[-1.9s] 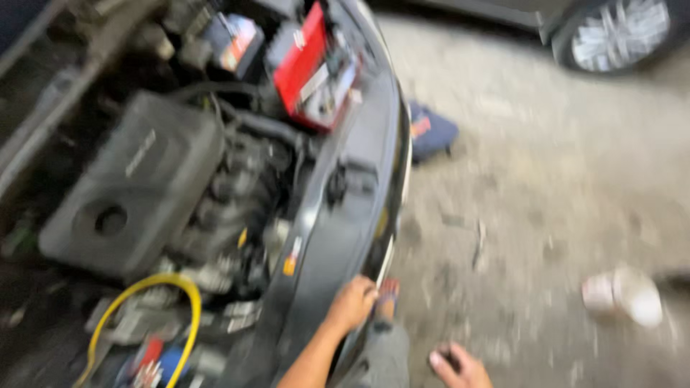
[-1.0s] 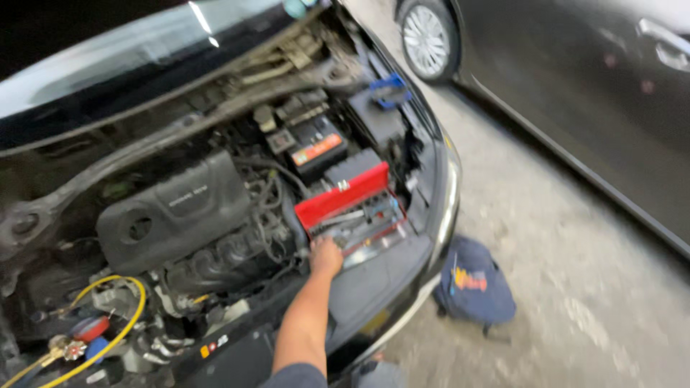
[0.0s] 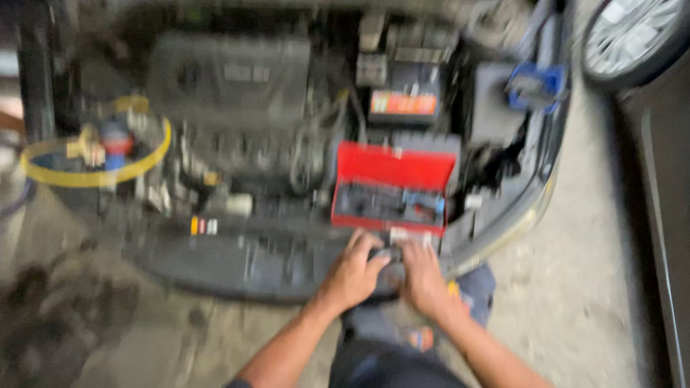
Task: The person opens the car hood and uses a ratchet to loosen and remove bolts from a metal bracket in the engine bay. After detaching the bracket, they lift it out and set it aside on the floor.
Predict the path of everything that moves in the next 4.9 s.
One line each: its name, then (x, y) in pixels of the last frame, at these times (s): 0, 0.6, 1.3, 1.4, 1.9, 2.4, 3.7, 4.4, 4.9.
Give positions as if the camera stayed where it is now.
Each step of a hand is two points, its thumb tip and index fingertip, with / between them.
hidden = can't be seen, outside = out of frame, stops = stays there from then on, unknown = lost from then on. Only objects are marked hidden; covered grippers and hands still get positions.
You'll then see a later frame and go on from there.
metal ratchet wrench: (388, 255) (466, 309) (467, 308) (465, 303) (463, 295) (522, 334) (679, 339) outside (647, 198)
dark socket extension bar: hidden (413, 218) (413, 218) (413, 218) (408, 217) (495, 307) (622, 289) outside (584, 201)
left hand: (385, 257)/(377, 246) (389, 203)/(388, 199) (390, 199)/(392, 188) (392, 197)/(391, 191) (400, 222)/(394, 213) (497, 325)/(498, 310) (585, 273)/(596, 278) (687, 245)/(689, 232) (542, 205)/(527, 198)
right hand: (393, 279)/(399, 245) (460, 320)/(459, 310) (457, 315)/(460, 311) (455, 311)/(457, 305) (452, 303)/(454, 297) (542, 335)/(512, 338) outside/(655, 332) outside (645, 204)/(597, 200)

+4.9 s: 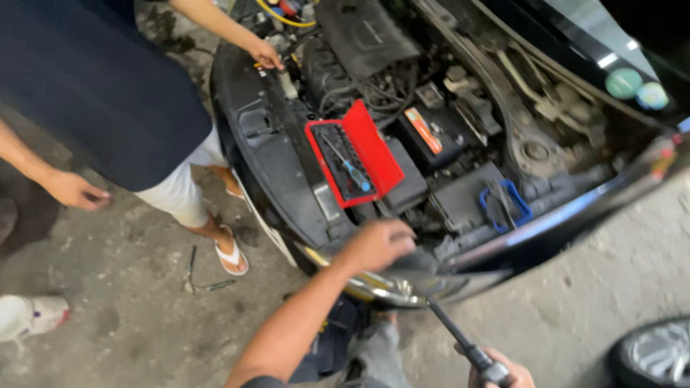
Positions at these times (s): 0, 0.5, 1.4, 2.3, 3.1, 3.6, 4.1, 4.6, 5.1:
metal ratchet wrench: (492, 374) (488, 335) (480, 250) (672, 346) (578, 211) (541, 196) (543, 202) (538, 207) (532, 213)
dark socket extension bar: (453, 329) (486, 276) (448, 225) (634, 288) (590, 165) hidden hidden hidden hidden
small metal socket: hidden hidden (428, 198) (628, 245) (594, 150) hidden hidden hidden hidden
left hand: (405, 243)/(406, 235) (342, 143)/(336, 142) (427, 169)/(432, 173) (642, 212)/(643, 218) (515, 185)/(503, 178) (375, 248)/(372, 241) (409, 215)/(403, 210) (375, 223)/(369, 218) (498, 177)/(489, 171)
right hand: (483, 372)/(466, 347) (489, 279)/(491, 280) (474, 257)/(464, 237) (677, 348)/(625, 304) (594, 176)/(576, 193) (568, 122)/(563, 123) (567, 125)/(569, 123) (593, 119)/(586, 115) (566, 130)/(565, 128)

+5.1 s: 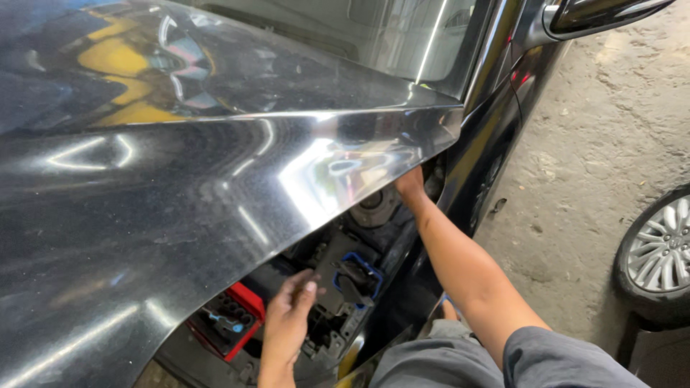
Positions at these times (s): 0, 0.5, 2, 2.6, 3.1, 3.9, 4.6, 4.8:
metal ratchet wrench: (382, 276) (362, 307) (358, 295) (295, 308) (269, 341) (319, 324) (411, 227) (414, 211)
dark socket extension bar: hidden (324, 285) (332, 283) (277, 294) (257, 305) (286, 301) hidden hidden
small metal socket: hidden (310, 266) (216, 266) hidden hidden hidden hidden hidden
small metal socket: hidden hidden hidden (209, 259) (250, 276) (262, 288) hidden hidden
left hand: (311, 286)/(311, 273) (303, 252)/(315, 252) (235, 266)/(237, 263) (208, 264)/(207, 257) (232, 261)/(240, 261) (256, 262)/(262, 256) (344, 296)/(357, 291) (323, 312)/(334, 307)
right hand: (388, 157)/(390, 150) (331, 324)/(331, 286) (353, 305)/(351, 282) (283, 318)/(293, 298) (251, 355)/(265, 317) (296, 330)/(308, 307) (384, 201)/(390, 193) (388, 170)/(397, 161)

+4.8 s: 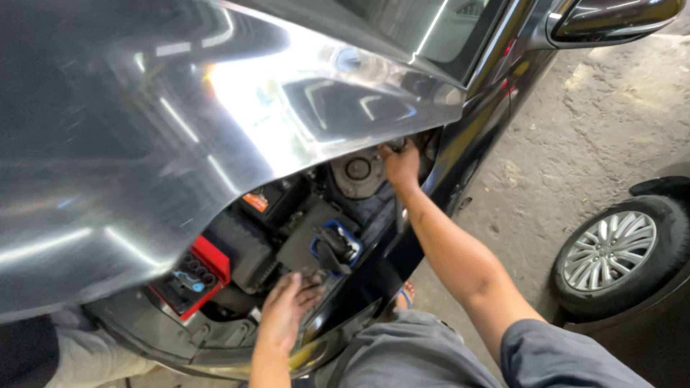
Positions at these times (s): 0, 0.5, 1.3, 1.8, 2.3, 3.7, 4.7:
metal ratchet wrench: (399, 189) (391, 199) (373, 165) (386, 134) (405, 126) (453, 169) (459, 169)
left hand: (296, 277)/(307, 273) (280, 275)/(286, 272) (339, 162)/(332, 147) (368, 150)/(367, 145) (385, 151)/(374, 144) (449, 221)/(431, 204) (242, 167)/(235, 173)
right hand: (381, 142)/(390, 136) (375, 132)/(379, 129) (402, 99)/(388, 99) (411, 83)/(398, 86) (444, 70)/(434, 82) (442, 121)/(447, 124) (457, 118)/(462, 124)

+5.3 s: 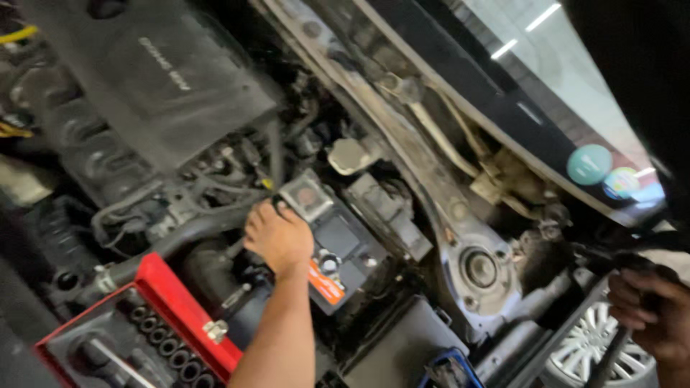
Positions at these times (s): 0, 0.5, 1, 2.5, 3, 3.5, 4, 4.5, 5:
metal ratchet wrench: (619, 339) (432, 139) (425, 122) (430, 90) (421, 83) (414, 118) (421, 122) (427, 133) (460, 216)
dark socket extension bar: (591, 254) (412, 76) (400, 76) (388, 75) hidden hidden hidden hidden (387, 57)
small metal socket: (561, 246) (391, 83) (389, 85) hidden hidden hidden hidden hidden hidden
left hand: (280, 205)/(268, 205) (283, 206)/(271, 199) (289, 205)/(274, 199) (469, 150)/(470, 152) (404, 84)/(398, 72) (402, 84)/(399, 73) (397, 86)/(397, 63) (396, 76)/(392, 60) (399, 72)/(384, 46)
right hand: (624, 265)/(626, 287) (443, 31)/(421, 72) (421, 24)/(411, 58) (383, 43)/(394, 59) (377, 35)/(387, 64) (397, 33)/(393, 60) (403, 34)/(399, 55) (396, 21)/(387, 39) (442, 227)/(441, 192)

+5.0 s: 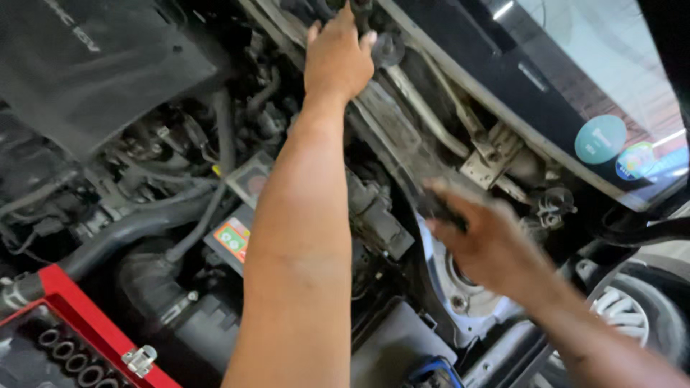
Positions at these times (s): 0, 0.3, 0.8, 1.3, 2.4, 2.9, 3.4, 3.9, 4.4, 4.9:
metal ratchet wrench: (444, 211) (500, 291) (469, 294) (463, 269) stops
dark socket extension bar: (361, 13) (358, 13) (357, 12) outside outside outside outside outside outside hidden
left hand: (375, 32)/outside (374, 30)/(353, 17) (376, 38)/(356, 17) (371, 39)/(367, 19) (362, 35)/(356, 28) (363, 40)/(364, 23) (365, 36)/(364, 21) (369, 38)/(366, 27) (371, 48)/(368, 27) (369, 37)/(363, 29)
right hand: (426, 219)/(424, 176) (430, 250)/(436, 213) (425, 235)/(445, 189) (340, 13)/outside (354, 20)/outside (356, 28)/(343, 8) (357, 29)/(345, 13) (348, 28)/(347, 4) (348, 32)/(338, 15) (360, 24)/outside

